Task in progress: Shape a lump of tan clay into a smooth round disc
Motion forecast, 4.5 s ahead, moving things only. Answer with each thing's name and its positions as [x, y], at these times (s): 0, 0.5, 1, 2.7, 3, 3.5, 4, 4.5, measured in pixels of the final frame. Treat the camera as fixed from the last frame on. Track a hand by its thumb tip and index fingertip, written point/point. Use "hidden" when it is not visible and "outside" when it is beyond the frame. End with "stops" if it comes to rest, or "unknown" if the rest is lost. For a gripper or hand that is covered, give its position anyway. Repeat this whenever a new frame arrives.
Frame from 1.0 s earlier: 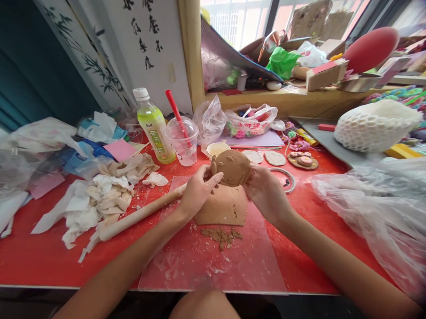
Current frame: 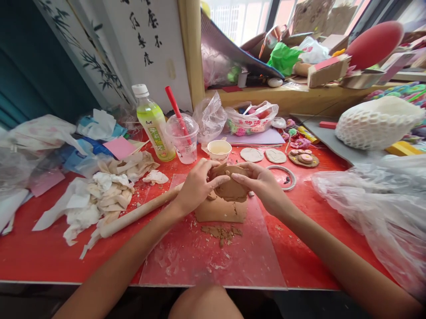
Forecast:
tan clay piece: [232, 183] [232, 179] [241, 169] [294, 158] [288, 162] [277, 180] [293, 162] [281, 174]
thin tan clay strips: [216, 171] [205, 166] [201, 160] hidden hidden [320, 222] stops
left hand: [226, 175]/[222, 172] [215, 160]/[211, 171] [215, 164]/[207, 160] [280, 218]/[281, 224] [330, 241]/[324, 232] [267, 151]/[264, 155] [288, 216]/[281, 220] [281, 178]/[290, 160]
right hand: [232, 174]/[231, 172] [236, 169]/[233, 168] [249, 158]/[245, 156] [309, 148]/[302, 145] [303, 152]/[298, 150] [286, 163]/[277, 169] [313, 148]/[307, 151] [291, 159]/[279, 154]

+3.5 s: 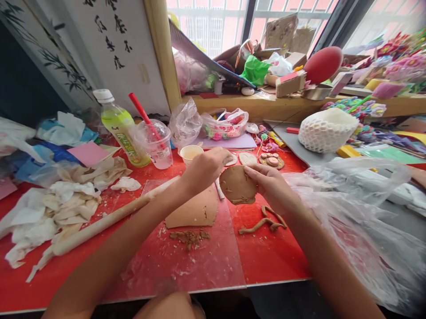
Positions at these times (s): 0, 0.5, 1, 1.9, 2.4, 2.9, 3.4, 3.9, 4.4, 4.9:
tan clay piece: [238, 184] [254, 167] [242, 179] [242, 176] [240, 169] [240, 168] [243, 173] [248, 168] [260, 162] [259, 162]
left hand: [230, 158]/[229, 162] [250, 218]/[245, 221] [243, 182]/[249, 166] [237, 170]/[246, 160] [233, 162]/[229, 159] [236, 163]/[231, 157] [230, 163]/[238, 159] [246, 175]/[244, 180] [245, 203]/[253, 200] [247, 219]/[257, 215]
right hand: [244, 169]/[239, 174] [267, 155]/[265, 157] [248, 165]/[241, 161] [252, 163]/[244, 160] [253, 165]/[245, 156] [251, 165]/[245, 159] [249, 166]/[249, 164] [257, 162]/[258, 157] [271, 157]/[273, 152] [269, 157]/[271, 153]

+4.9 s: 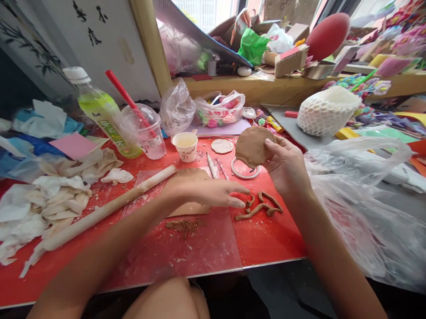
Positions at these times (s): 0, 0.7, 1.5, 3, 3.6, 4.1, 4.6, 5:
tan clay piece: [255, 146] [172, 164] [168, 170] [172, 174] [172, 179] [180, 170] stops
left hand: [243, 205]/[252, 201] [168, 170]/[178, 155] [171, 176]/[165, 170] [180, 186]/[174, 168] [172, 174]/[167, 181] [178, 178]/[178, 163] [176, 178]/[180, 165] [171, 172]/[181, 164]
right hand: [265, 140]/[267, 136] [185, 162]/[176, 150] [167, 198]/[167, 159] [174, 172]/[175, 174] [169, 176]/[167, 175] [175, 171]/[179, 171] [175, 175]/[177, 171] [177, 175]/[176, 165]

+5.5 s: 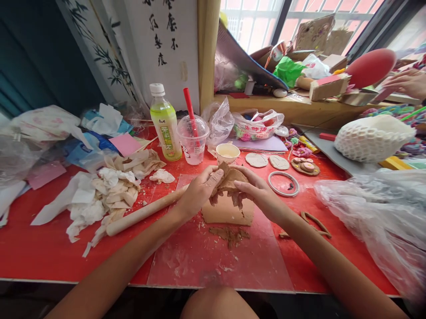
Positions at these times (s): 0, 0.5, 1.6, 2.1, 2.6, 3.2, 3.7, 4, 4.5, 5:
tan clay piece: [228, 179] [224, 177] [230, 193] [236, 184] [237, 181] [234, 176] [233, 182] [232, 184] [236, 183] [242, 181]
left hand: [224, 171]/[227, 177] [218, 168]/[217, 168] [193, 145]/[192, 148] [211, 162]/[204, 157] [217, 165]/[211, 161] [208, 158]/[209, 153] [222, 171]/[217, 169] [223, 174]/[217, 171] [224, 188]/[233, 174] [237, 208]/[252, 193]
right hand: [233, 181]/[227, 169] [230, 181]/[223, 176] [232, 178]/[217, 181] [239, 169]/[227, 171] [242, 167]/[226, 168] [244, 169]/[231, 159] [239, 170]/[227, 168] [238, 173]/[224, 170] [242, 165]/[227, 168] [241, 170]/[236, 170]

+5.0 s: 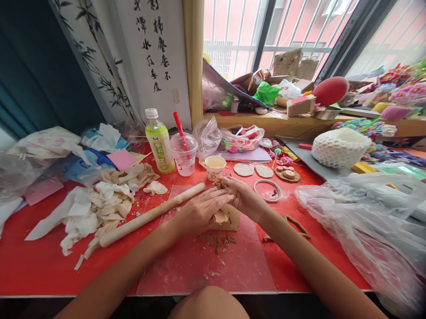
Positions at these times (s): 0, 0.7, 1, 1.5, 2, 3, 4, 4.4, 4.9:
tan clay piece: [226, 189] [225, 189] [223, 195] [215, 209] [208, 202] [213, 194] [182, 193] [221, 209] [218, 204]
left hand: [222, 214]/[235, 199] [206, 178]/[203, 194] [199, 178]/[201, 184] [230, 214]/[223, 190] [215, 197]/[212, 202] [207, 184]/[210, 180] [188, 172]/[186, 202] [222, 206]/[228, 186] [226, 207]/[221, 182]
right hand: [225, 180]/[221, 180] [226, 181]/[223, 179] [221, 185]/[217, 181] [230, 180]/[211, 190] [222, 186]/[204, 198] [219, 192]/[211, 186] [218, 196]/[199, 197] [228, 188]/[214, 191] [230, 184]/[214, 187]

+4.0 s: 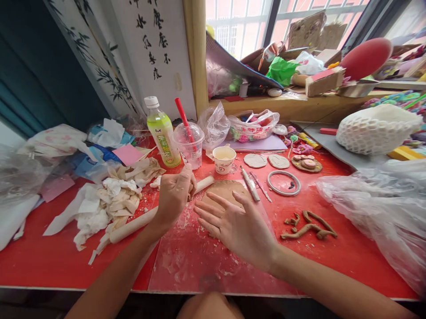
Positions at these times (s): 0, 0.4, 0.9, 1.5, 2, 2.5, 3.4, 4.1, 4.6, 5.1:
tan clay piece: [188, 189] [232, 206] [228, 200] [222, 212] [198, 202] [184, 175] [204, 186] [205, 194] [206, 199] [194, 197]
left hand: [194, 166]/[193, 198] [234, 204]/[240, 179] [238, 203]/[232, 175] [229, 202]/[226, 204] [214, 187]/[205, 205] [180, 158]/[185, 172] [197, 170]/[204, 172] [204, 170]/[213, 180] [210, 175]/[215, 185] [204, 172]/[204, 190]
right hand: [229, 191]/[207, 192] [240, 181]/[224, 186] [241, 177]/[224, 181] [239, 183]/[222, 201] [225, 192]/[190, 212] [227, 151]/[220, 147] [228, 149]/[217, 143] [225, 202]/[205, 186] [234, 204]/[215, 184] [229, 187]/[218, 178]

